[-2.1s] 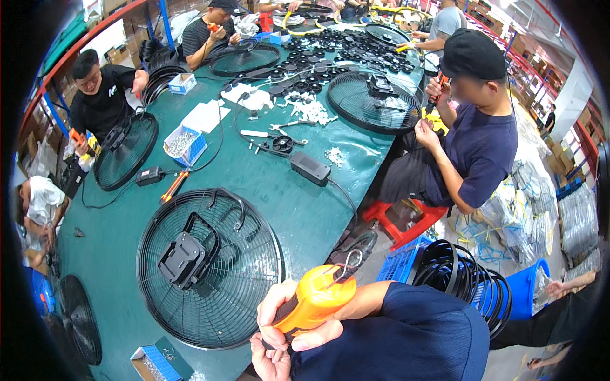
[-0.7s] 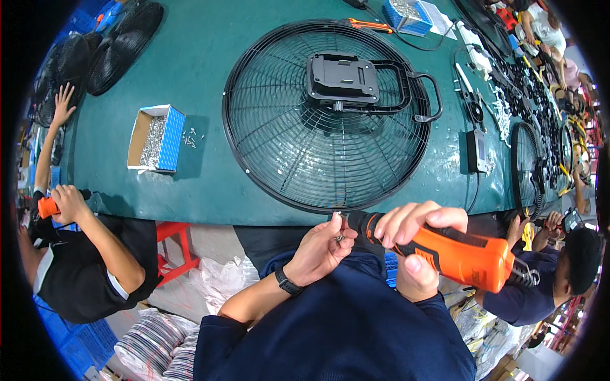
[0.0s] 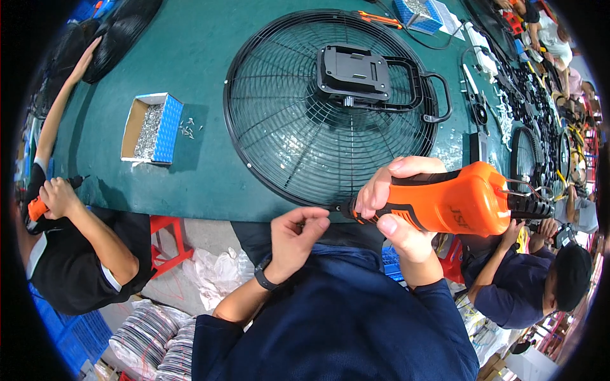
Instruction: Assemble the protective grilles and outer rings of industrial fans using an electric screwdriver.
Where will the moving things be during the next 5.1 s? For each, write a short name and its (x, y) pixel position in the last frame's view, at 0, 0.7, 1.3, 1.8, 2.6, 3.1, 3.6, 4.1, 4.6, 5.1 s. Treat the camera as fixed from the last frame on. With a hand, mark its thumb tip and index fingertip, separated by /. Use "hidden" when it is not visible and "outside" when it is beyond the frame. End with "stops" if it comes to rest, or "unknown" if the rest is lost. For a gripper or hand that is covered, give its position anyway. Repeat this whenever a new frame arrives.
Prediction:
orange electric screwdriver: (437, 200) (433, 208) (434, 196) (420, 237) (453, 183) (457, 147) (445, 199) (461, 202) (449, 188) (458, 185)
left hand: (321, 216)/(326, 212) (136, 117)/(139, 104) (330, 213)/(346, 182) (333, 213)/(347, 183) (332, 219)/(340, 184) (312, 218)/(284, 183) (246, 150)/(224, 129) (166, 128)/(163, 125) (156, 117)/(156, 114) (128, 114)/(135, 114)
right hand: (379, 225)/(400, 165) (380, 220)/(405, 169) (373, 213)/(396, 159) (360, 247)/(371, 204) (468, 177)/(462, 147) (474, 135)/(463, 117) (445, 201)/(436, 176) (462, 199)/(457, 177) (448, 180)/(444, 162) (464, 169)/(460, 151)

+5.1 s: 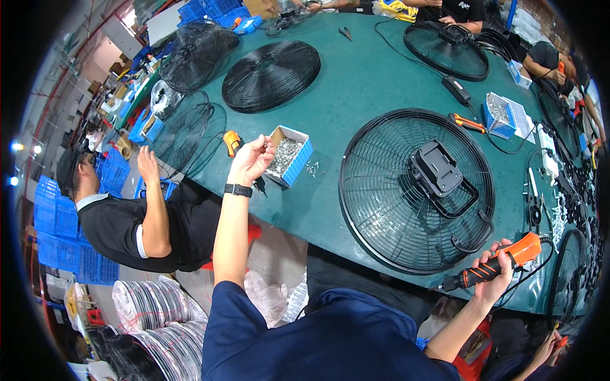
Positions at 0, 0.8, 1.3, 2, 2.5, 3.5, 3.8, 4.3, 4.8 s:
orange electric screwdriver: (496, 267) (495, 302) (478, 317) (456, 328) (451, 312) (490, 271) (480, 271) (467, 281) (485, 322)
black fan grille with motor mount and handle: (417, 190) (417, 190) (417, 190) (417, 190) (417, 190) (417, 190) (418, 195) (429, 192) (431, 194)
small silver screw: (266, 141) (338, 210) (410, 280) (409, 279) (410, 270) (367, 221) stops
left hand: (263, 135)/(269, 139) (353, 240)/(357, 238) (400, 276)/(405, 284) (402, 278)/(409, 283) (407, 278)/(411, 285) (371, 276)/(386, 273) (363, 259)/(375, 261) (348, 233)/(355, 225) (394, 269)/(400, 275)
right hand: (503, 252)/(504, 239) (502, 312)/(517, 282) (461, 334)/(493, 305) (428, 338)/(462, 317) (424, 319)/(454, 296) (494, 264)/(498, 248) (488, 258)/(486, 247) (448, 291)/(454, 265) (469, 330)/(498, 302)

